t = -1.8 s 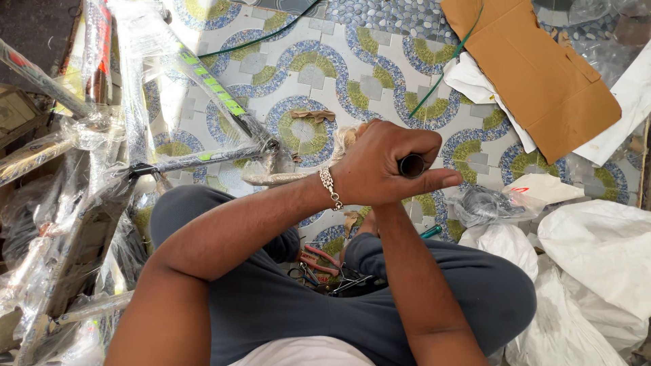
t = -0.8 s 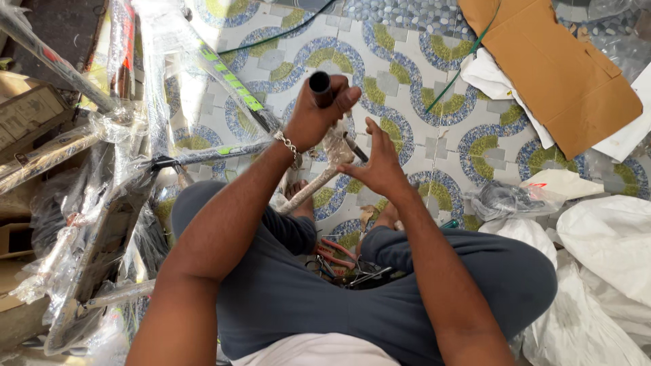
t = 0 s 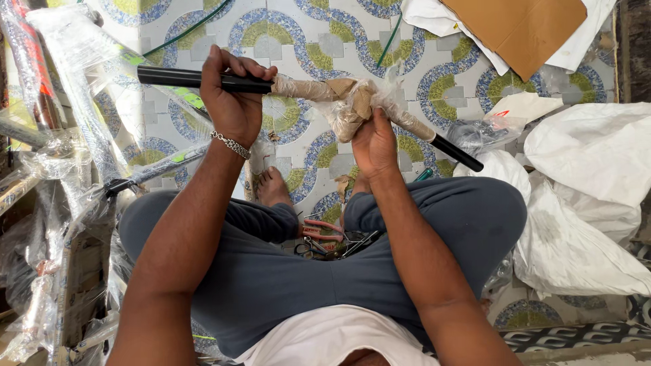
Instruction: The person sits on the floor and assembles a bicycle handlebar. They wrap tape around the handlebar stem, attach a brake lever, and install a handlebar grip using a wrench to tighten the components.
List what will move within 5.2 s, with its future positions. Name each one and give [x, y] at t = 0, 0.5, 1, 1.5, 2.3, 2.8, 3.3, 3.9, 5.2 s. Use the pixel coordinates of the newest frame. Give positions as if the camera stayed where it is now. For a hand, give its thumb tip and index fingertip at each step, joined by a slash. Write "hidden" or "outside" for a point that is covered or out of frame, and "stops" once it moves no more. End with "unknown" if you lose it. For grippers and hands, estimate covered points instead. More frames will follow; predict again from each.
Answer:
black handlebar with wrapped stem: [351, 97] [354, 93] [357, 91] [373, 99] [374, 117] [377, 97] [326, 116] [318, 120] [341, 120]
clear outer bag of black parts: [478, 134] [478, 134] [478, 134] [478, 134] [478, 134] [478, 134] [478, 134] [478, 134] [427, 132]
left hand: [206, 48]/[233, 69] [208, 52]/[225, 73] [205, 47]/[229, 67] [248, 51]/[272, 69] [313, 167]/[295, 159] [302, 164]/[282, 165] [299, 170]/[288, 176] [292, 184]/[279, 171] [317, 196]/[322, 185]
right hand: [381, 105]/[368, 91] [388, 91]/[369, 76] [390, 95]/[378, 76] [402, 93]/[374, 85] [364, 140]/[379, 120] [364, 123]/[384, 98] [313, 144]/[326, 119] [352, 162]/[376, 108] [402, 152]/[402, 148]

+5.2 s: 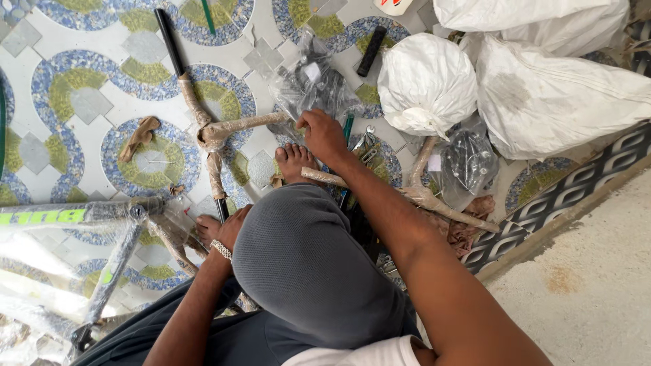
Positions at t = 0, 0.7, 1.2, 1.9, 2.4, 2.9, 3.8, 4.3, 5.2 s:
clear outer bag of black parts: [312, 86] [325, 95] [330, 90] [323, 99] [325, 95] [324, 98] [312, 110] [323, 114] [311, 111]
left hand: [260, 226]/[259, 209] [305, 165]/[300, 145] [320, 125]/[311, 111] [308, 129]/[303, 125] [311, 127]/[306, 125] [311, 131]/[311, 125] [266, 103]/[267, 88] [298, 111]/[300, 103] [312, 158]/[303, 110]
right hand: [306, 123]/[303, 120] [325, 112]/[333, 102] [319, 110]/[322, 110] [319, 139]/[318, 117] [318, 132]/[326, 119] [322, 133]/[322, 128] [344, 163]/[346, 161] [319, 162]/[326, 134] [329, 143]/[337, 128]

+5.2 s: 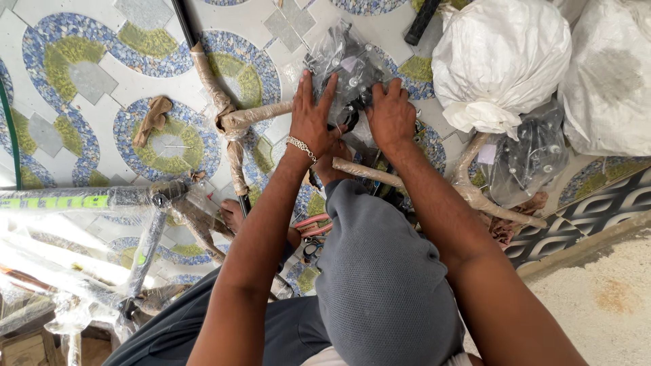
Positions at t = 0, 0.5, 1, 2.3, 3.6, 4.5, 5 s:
clear outer bag of black parts: [344, 71] [344, 74] [358, 80] [371, 91] outside stops
small clear plastic lever bag: hidden hidden hidden [305, 77] [132, 312] [135, 293] [143, 286]
black brake lever: hidden hidden hidden [325, 95] [178, 331] [167, 305] [178, 295]
black brake lever: hidden hidden hidden [310, 82] [123, 313] [136, 296] [145, 289]
left hand: [346, 133]/[334, 73] [343, 125]/[339, 63] [347, 124]/[358, 91] [261, 74]/[274, 81] [175, 333]/[129, 326] [178, 305]/[166, 303] [169, 271]/[145, 266]
right hand: [367, 111]/[378, 91] [373, 114]/[378, 103] [386, 106]/[391, 92] [415, 70]/[424, 71] [161, 328]/[171, 310] [154, 330]/[159, 299] [148, 342]/[151, 316]

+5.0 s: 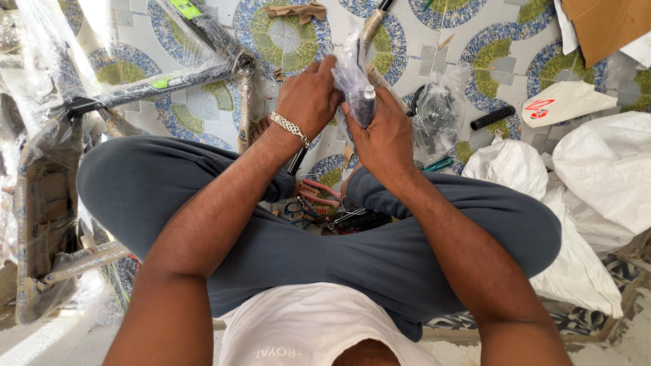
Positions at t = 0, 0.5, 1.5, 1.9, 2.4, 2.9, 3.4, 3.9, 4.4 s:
small clear plastic lever bag: [353, 76] [350, 94] [363, 88] [355, 70] [331, 62] [330, 83] [338, 68] [356, 39] [332, 43]
black brake lever: [362, 107] [363, 121] [349, 130] [335, 119] [332, 103] [329, 97] [355, 93] [390, 72] [357, 57]
black brake lever: [348, 79] [347, 97] [364, 83] [359, 78] [333, 54] [323, 54] [325, 40] [356, 36] [306, 21]
left hand: [333, 89]/[327, 67] [317, 70]/[327, 64] [356, 75]/[343, 74] [327, 48]/[323, 39] [303, 28]/[310, 15] [296, 21]/[302, 11] [295, 6]/[308, 10] [329, 28]/[331, 13] [272, 9]/outside
right hand: [344, 107]/[358, 97] [345, 121]/[355, 123] [341, 134]/[352, 105] [322, 145]/[337, 119] [315, 141]/[338, 139] [327, 169]/[344, 172] [368, 138]/[392, 140] [409, 87]/[448, 46] [356, 117]/[367, 99]

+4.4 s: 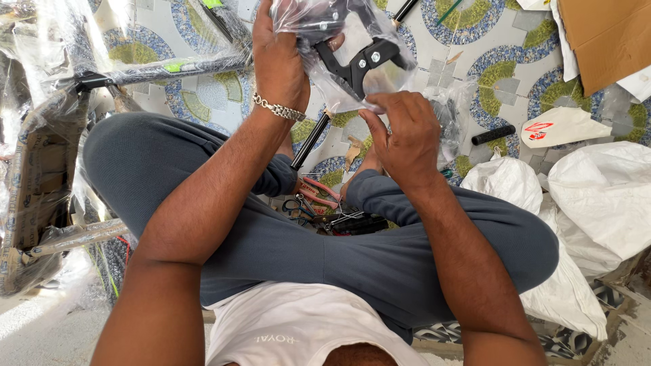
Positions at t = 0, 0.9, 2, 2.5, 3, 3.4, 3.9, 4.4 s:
small clear plastic lever bag: [346, 46] [361, 50] [327, 191] hidden hidden hidden hidden hidden
black brake lever: [368, 61] [365, 115] [519, 75] [445, 119] [391, 154] [391, 130] [385, 131] [390, 127]
black brake lever: [323, 22] [349, 67] [560, 10] [469, 57] [365, 117] [368, 106] hidden hidden
left hand: [292, 8]/outside [328, 37]/[338, 32] [333, 169]/[353, 163] [390, 92]/outside [353, 158]/[388, 111] [367, 147]/[384, 95] [378, 166]/[354, 110] [359, 150]/[384, 89]
right hand: [362, 117]/[375, 100] [382, 130]/[409, 63] [510, 107]/[531, 61] [450, 137]/[449, 103] [395, 164]/[389, 136] [385, 136]/[393, 89] [380, 132]/[381, 98] [384, 124]/[395, 91]

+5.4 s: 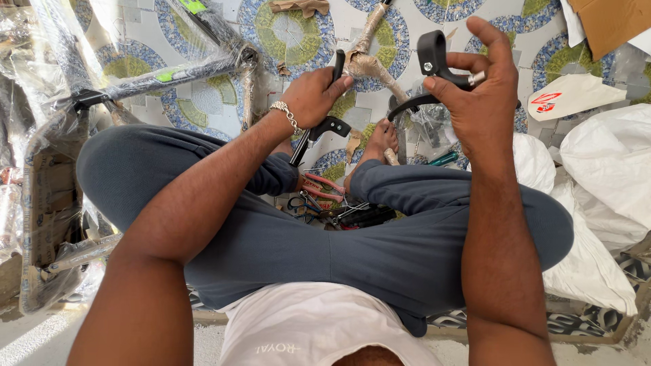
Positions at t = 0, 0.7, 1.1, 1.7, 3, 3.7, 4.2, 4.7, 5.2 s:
black handlebar with wrapped stem: [358, 61] [358, 61] [358, 61] [358, 61] [358, 61] [358, 61] [357, 65] [361, 90] [353, 112]
black brake lever: [446, 79] [411, 80] [395, 94] [390, 84] [338, 28] [385, 108] [443, 103] [506, 181] [524, 181]
black brake lever: [332, 120] [325, 137] [343, 148] [343, 148] [343, 148] [343, 148] [343, 148] hidden hidden
left hand: [350, 82]/[331, 92] [336, 139]/[334, 119] [377, 118]/[383, 88] [368, 106]/[359, 80] [353, 52]/[345, 37] [378, 123]/[380, 94] [320, 139]/[321, 137] [398, 147]/[386, 139] [415, 164]/[410, 155]
right hand: [429, 79]/[468, 27] [407, 89]/[416, 62] [394, 103]/[400, 75] [396, 96]/[407, 74] [314, 181]/[301, 140] [368, 120]/[379, 90] [430, 91]/[417, 114] [492, 180]/[479, 191] [506, 176]/[478, 174]

